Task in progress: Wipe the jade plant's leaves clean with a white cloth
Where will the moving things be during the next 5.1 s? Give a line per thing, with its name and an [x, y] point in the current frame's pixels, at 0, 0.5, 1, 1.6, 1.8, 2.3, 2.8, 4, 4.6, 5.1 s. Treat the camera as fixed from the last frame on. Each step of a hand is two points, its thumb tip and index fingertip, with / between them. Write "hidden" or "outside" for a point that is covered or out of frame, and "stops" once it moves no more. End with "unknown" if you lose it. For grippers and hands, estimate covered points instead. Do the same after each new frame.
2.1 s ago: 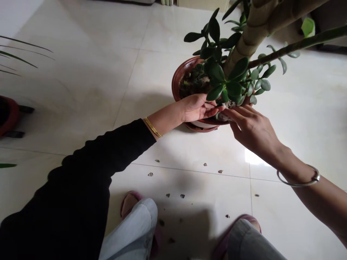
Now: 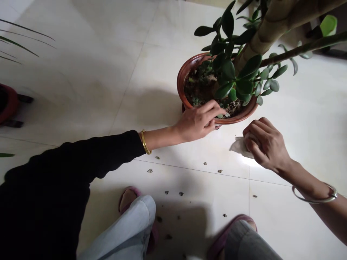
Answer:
white cloth: [242, 147] [242, 135] [226, 130] [225, 124] [221, 123] [217, 126] [233, 130] [227, 102] stops
jade plant in a red-brown pot: [231, 70] [227, 78] [223, 65] [228, 47] [227, 45] [231, 42] [236, 39] [233, 44] stops
left hand: [217, 124]/[226, 117] [214, 120]/[215, 120] [191, 97]/[196, 95] [189, 89]/[196, 89] [201, 98]/[208, 97] [205, 103]/[208, 103] [208, 97]/[208, 102] [227, 87]/[233, 89] [226, 88]/[238, 87] [226, 86]/[235, 87]
right hand: [245, 138]/[244, 141] [238, 127]/[239, 111] [223, 122]/[224, 101] [222, 113]/[222, 96] [222, 111]/[223, 99] [220, 113]/[219, 106] [231, 122]/[236, 110] [234, 106]/[228, 90] [234, 110]/[225, 94] [235, 108]/[226, 93]

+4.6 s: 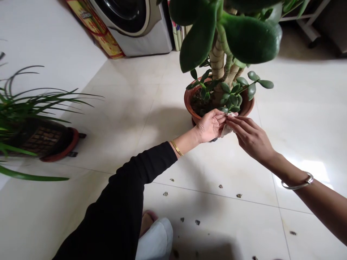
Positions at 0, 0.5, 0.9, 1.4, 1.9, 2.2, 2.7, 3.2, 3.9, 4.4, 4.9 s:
white cloth: [228, 126] [226, 125] [228, 133] [219, 122] [220, 124] [219, 127] [220, 140] [215, 128] [216, 139] [212, 121] [212, 117]
left hand: [224, 114]/[234, 111] [223, 112]/[232, 112] [220, 112]/[229, 109] [216, 108]/[227, 104] [214, 107]/[226, 104] [214, 108]/[227, 104] [207, 113]/[215, 107] [213, 109]/[221, 106] [213, 108]/[221, 104] [213, 108]/[223, 106] [213, 107]/[219, 108]
right hand: [236, 131]/[223, 119] [236, 129]/[223, 119] [238, 135]/[227, 124] [227, 123]/[219, 111] [227, 126]/[219, 116] [227, 128]/[216, 117] [227, 142]/[217, 132] [223, 130]/[215, 117] [224, 138]/[213, 134] [217, 141]/[213, 121] [217, 133]/[212, 113]

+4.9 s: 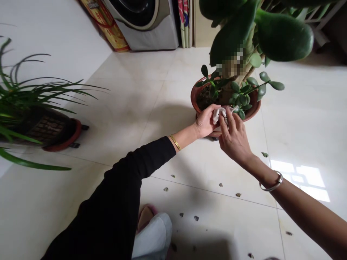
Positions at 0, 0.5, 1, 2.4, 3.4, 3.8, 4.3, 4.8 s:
white cloth: [219, 116] [223, 113] [219, 116] [226, 113] [227, 113] [220, 115] [227, 113] [218, 121]
right hand: [223, 132]/[220, 111] [220, 133]/[224, 109] [219, 135]/[219, 116] [227, 134]/[222, 121] [224, 132]/[223, 117] [221, 134]/[217, 121] [222, 132]/[222, 119] [217, 141]/[213, 128]

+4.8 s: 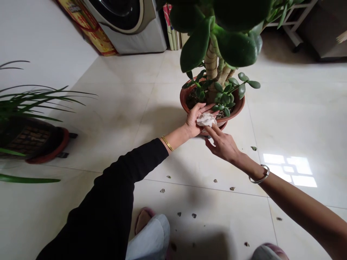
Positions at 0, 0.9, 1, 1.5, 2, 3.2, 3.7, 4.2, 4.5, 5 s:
white cloth: [207, 120] [243, 110] [245, 108] [236, 107] [235, 105] [236, 104] [235, 102] [240, 109] [237, 111] [238, 112]
left hand: [205, 104]/[214, 104] [222, 114]/[222, 112] [223, 112]/[224, 111] [224, 106]/[223, 106] [223, 107]/[221, 108] [221, 106]/[220, 108] [221, 106]/[221, 108] [219, 120]/[220, 116] [215, 117]/[217, 118] [213, 117]/[216, 118]
right hand: [207, 139]/[202, 127] [247, 110]/[252, 108] [247, 110]/[253, 109] [230, 107]/[240, 104] [226, 108]/[232, 96] [227, 106]/[230, 104] [233, 104]/[231, 102] [238, 118]/[236, 111] [232, 119]/[229, 115] [231, 120]/[227, 115]

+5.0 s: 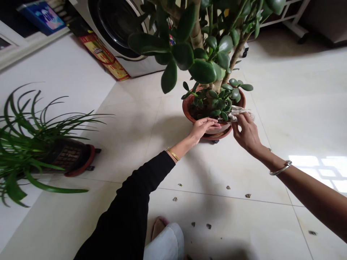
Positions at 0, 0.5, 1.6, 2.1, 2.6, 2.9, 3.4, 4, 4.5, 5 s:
white cloth: [239, 113] [236, 116] [238, 101] [236, 101] [238, 104] [237, 102] [232, 106] [230, 104] [228, 111] [251, 128]
left hand: [215, 122]/[218, 123] [209, 120]/[212, 118] [210, 107]/[218, 104] [208, 104]/[216, 105] [206, 104]/[215, 105] [205, 103]/[216, 105] [204, 106]/[212, 106] [203, 105]/[211, 106] [205, 107]/[211, 108] [228, 131]/[227, 124]
right hand: [234, 122]/[229, 118] [228, 124]/[222, 120] [220, 121]/[217, 117] [217, 118]/[213, 113] [220, 120]/[219, 112] [218, 118]/[216, 112] [216, 124]/[212, 121] [215, 123]/[212, 123] [226, 123]/[220, 119] [251, 110]/[256, 113]

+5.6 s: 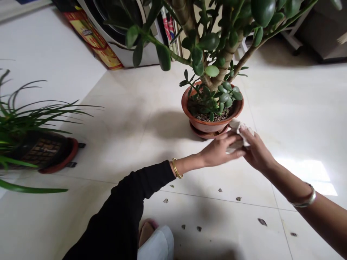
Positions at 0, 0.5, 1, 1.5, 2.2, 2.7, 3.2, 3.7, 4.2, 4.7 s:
white cloth: [239, 135] [245, 143] [254, 147] [248, 145] [243, 134] [238, 123] [239, 116] [258, 127] [236, 123] [232, 147]
jade plant in a red-brown pot: [213, 87] [212, 87] [211, 88] [210, 100] stops
left hand: [243, 149]/[241, 142] [212, 122]/[214, 126] [211, 126]/[212, 129] [206, 136]/[207, 142] [229, 131]/[234, 124] [220, 122]/[230, 115] [218, 119]/[228, 109] [219, 121]/[230, 117] [223, 119]/[231, 115] [210, 119]/[219, 118]
right hand: [240, 125]/[236, 127] [246, 126]/[248, 129] [254, 129]/[254, 131] [251, 125]/[250, 129] unknown

